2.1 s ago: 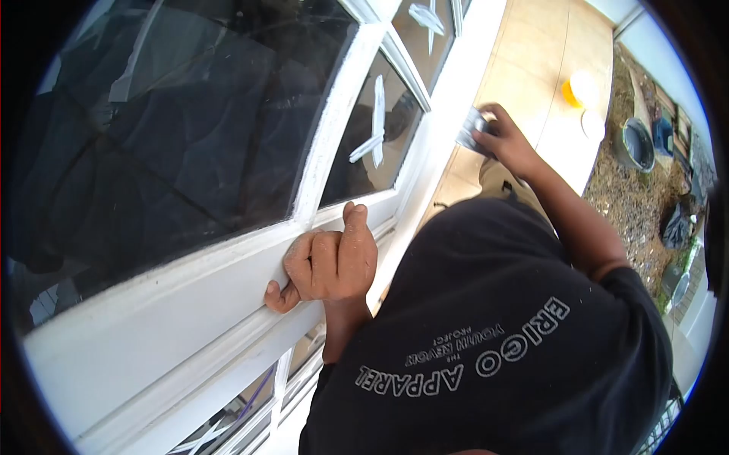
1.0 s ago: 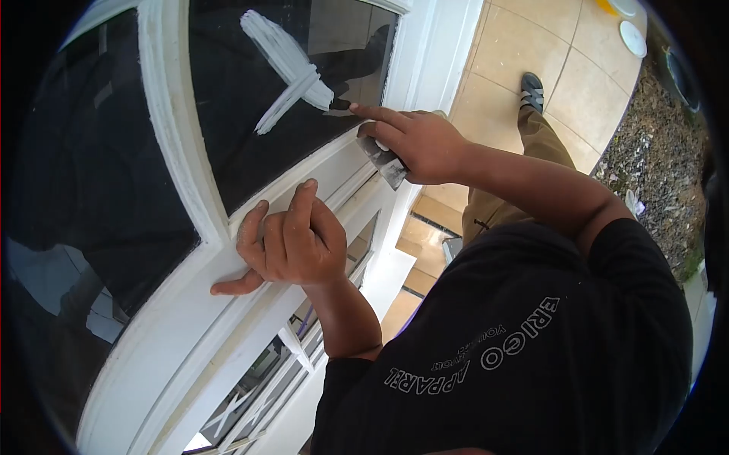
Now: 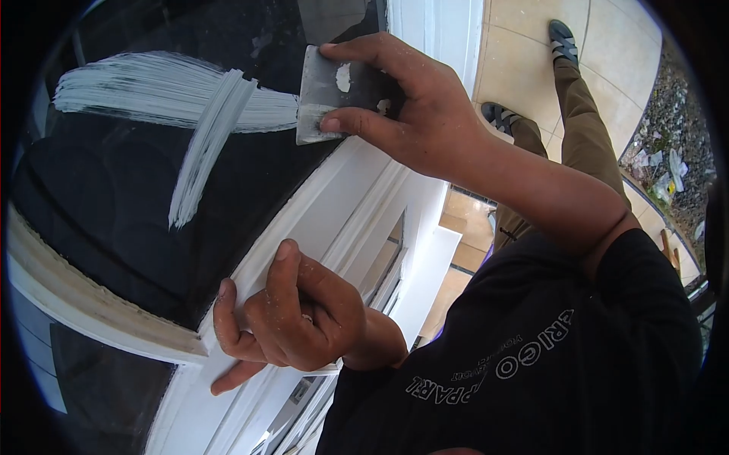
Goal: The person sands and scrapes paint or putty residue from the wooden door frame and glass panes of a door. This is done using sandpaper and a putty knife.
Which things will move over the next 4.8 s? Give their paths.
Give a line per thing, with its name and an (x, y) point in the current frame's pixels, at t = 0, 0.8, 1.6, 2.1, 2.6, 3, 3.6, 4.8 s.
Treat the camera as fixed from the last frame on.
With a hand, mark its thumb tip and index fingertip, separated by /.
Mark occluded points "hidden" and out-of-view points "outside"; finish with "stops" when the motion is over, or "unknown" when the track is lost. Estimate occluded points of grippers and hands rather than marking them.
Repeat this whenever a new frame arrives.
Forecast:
metal putty knife: (347, 93) (345, 88) (350, 53) (342, 53) (350, 36) (346, 32) (341, 33) (337, 63)
left hand: (285, 239)/(277, 244) (286, 233)/(285, 237) (284, 240)/(295, 231) (288, 231)/(293, 233) (288, 236)/(299, 228) (290, 237)/(301, 227) (295, 229)/(301, 232) (294, 231)/(302, 232)
right hand: (330, 128)/(329, 60) (341, 112)/(321, 65) (351, 87)/(333, 33) (344, 87)/(323, 29) (350, 61)/(333, 13) (345, 55)/(326, 4) (341, 60)/(320, 6) (335, 88)/(309, 38)

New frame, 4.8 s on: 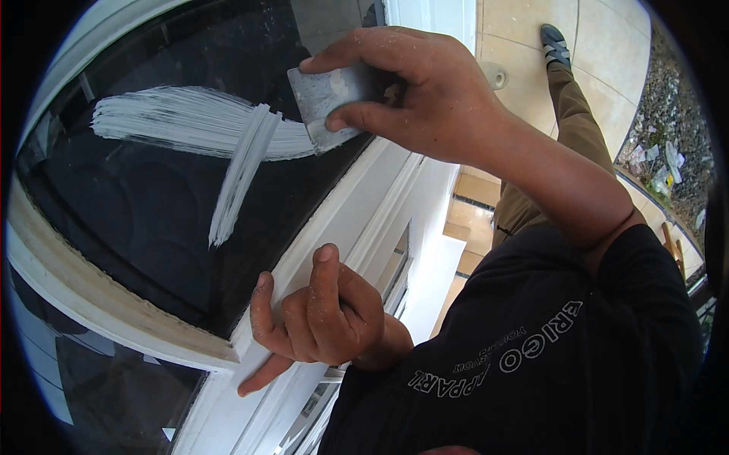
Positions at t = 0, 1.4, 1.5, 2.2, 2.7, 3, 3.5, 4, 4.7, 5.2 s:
metal putty knife: (344, 94) (339, 81) (344, 72) (343, 62) (338, 75) (341, 75) (337, 97) (339, 79) (342, 64) (333, 89)
left hand: (312, 246)/(320, 247) (318, 245)/(324, 246) (318, 246)/(325, 247) (316, 246)/(325, 246) (317, 245)/(326, 246) (316, 245)/(326, 240) (318, 244)/(328, 239) (316, 243)/(328, 246) (319, 243)/(332, 241) (319, 240)/(335, 234)
right hand: (343, 117)/(318, 72) (341, 109)/(315, 54) (349, 98)/(326, 45) (346, 92)/(317, 40) (337, 97)/(306, 52) (340, 97)/(315, 53) (337, 114)/(304, 76) (336, 103)/(305, 62) (339, 92)/(306, 46) (333, 109)/(299, 67)

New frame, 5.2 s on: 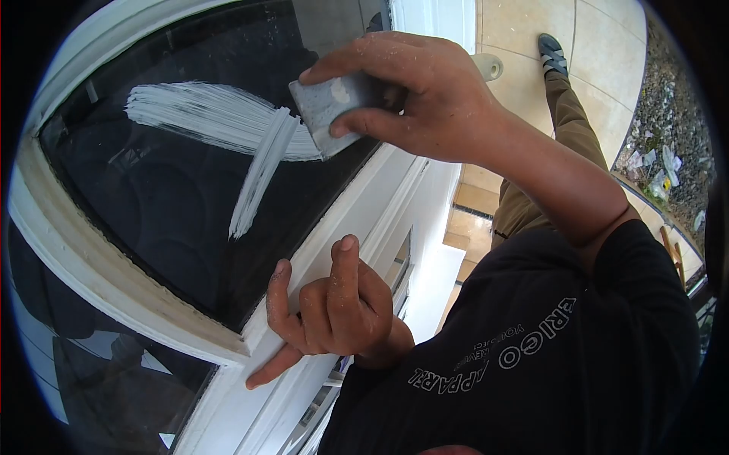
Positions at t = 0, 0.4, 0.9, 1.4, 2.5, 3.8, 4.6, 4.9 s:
metal putty knife: (344, 101) (342, 111) (393, 198) (395, 208) (602, 231) (615, 326) (567, 315) (537, 272)
left hand: (329, 239)/(344, 233) (331, 239)/(344, 233) (328, 242)/(344, 240) (325, 239)/(341, 233) (344, 271)/(354, 264) (364, 302)/(295, 162) (540, 347)/(523, 304) (467, 259)/(498, 240)
right hand: (344, 119)/(315, 80) (346, 127)/(314, 90) (395, 223)/(337, 157) (394, 230)/(335, 153) (600, 294)/(501, 164) (637, 312)/(618, 360) (554, 307)/(571, 272) (552, 284)/(584, 255)

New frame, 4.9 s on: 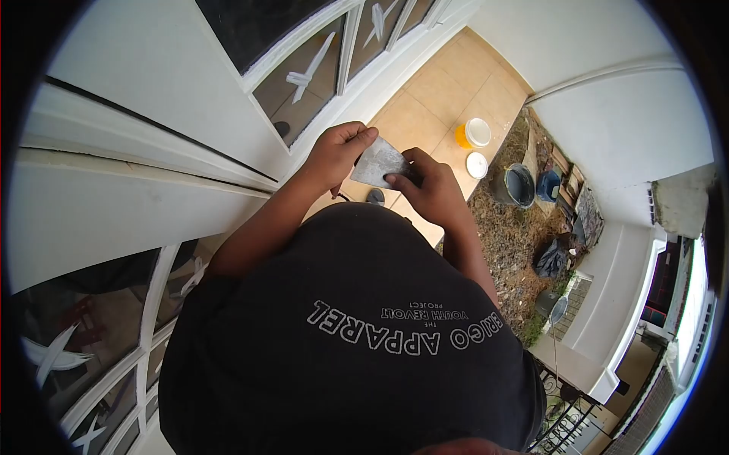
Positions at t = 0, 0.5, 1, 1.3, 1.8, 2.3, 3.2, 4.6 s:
metal putty knife: (386, 166) (365, 163) (374, 188) (374, 214) (438, 160) (410, 145) (401, 123) (309, 117)
reddish-brown sandpaper piece: (336, 190) (298, 219) (309, 239) (324, 235) (318, 210) (340, 234) (378, 223) hidden
left hand: (374, 130)/(374, 148) (339, 168)/(345, 149) (344, 189)/(355, 175) (362, 184)/(371, 177) (313, 157)/(329, 166) (333, 178)/(343, 181) (350, 183)/(353, 182) (262, 125)/(264, 119)
right hand: (391, 179)/(404, 167) (361, 170)/(369, 167) (374, 199)/(375, 192) (376, 219)/(376, 206) (431, 178)/(440, 152) (415, 159)/(409, 136) (405, 132)/(401, 127) (303, 120)/(312, 108)

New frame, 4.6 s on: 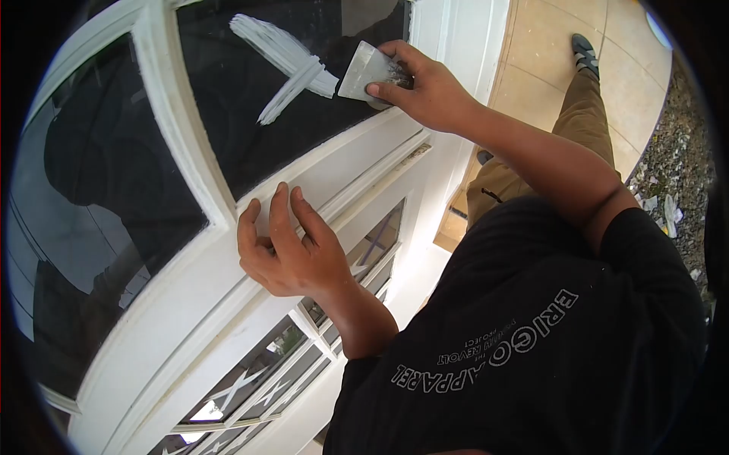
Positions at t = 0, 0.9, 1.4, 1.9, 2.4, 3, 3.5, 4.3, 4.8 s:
metal putty knife: (378, 75) (384, 62) (385, 59) (379, 61) stops
right hand: (370, 88)/(376, 57) (379, 79)/(385, 41) (378, 76)/(386, 38) (372, 81)/(381, 40) (382, 82)/(384, 41) (372, 86)/(382, 40) (374, 88)/(384, 41) (373, 87)/(386, 37) (372, 85)/(385, 33)

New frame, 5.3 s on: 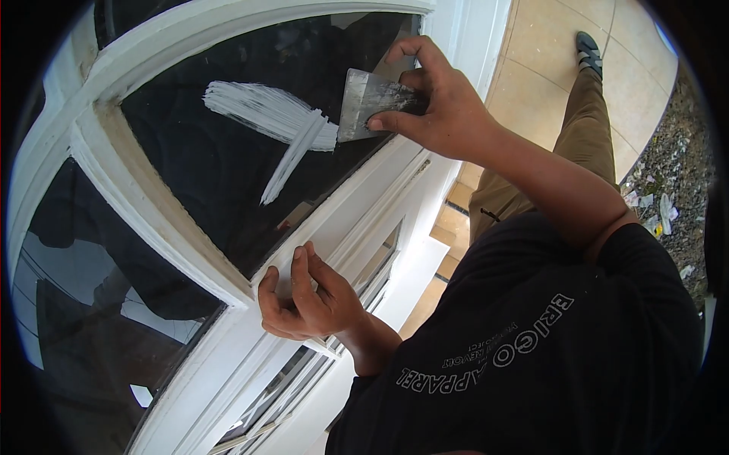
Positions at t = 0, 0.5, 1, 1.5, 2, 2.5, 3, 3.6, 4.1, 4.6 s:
right hand: (375, 126)/(390, 62) (371, 131)/(386, 66) (369, 134)/(383, 67) (370, 136)/(383, 71) (366, 136)/(381, 68) (379, 118)/(396, 56) (379, 119)/(390, 53) (379, 110)/(385, 49) (381, 115)/(387, 50) (374, 128)/(386, 59)

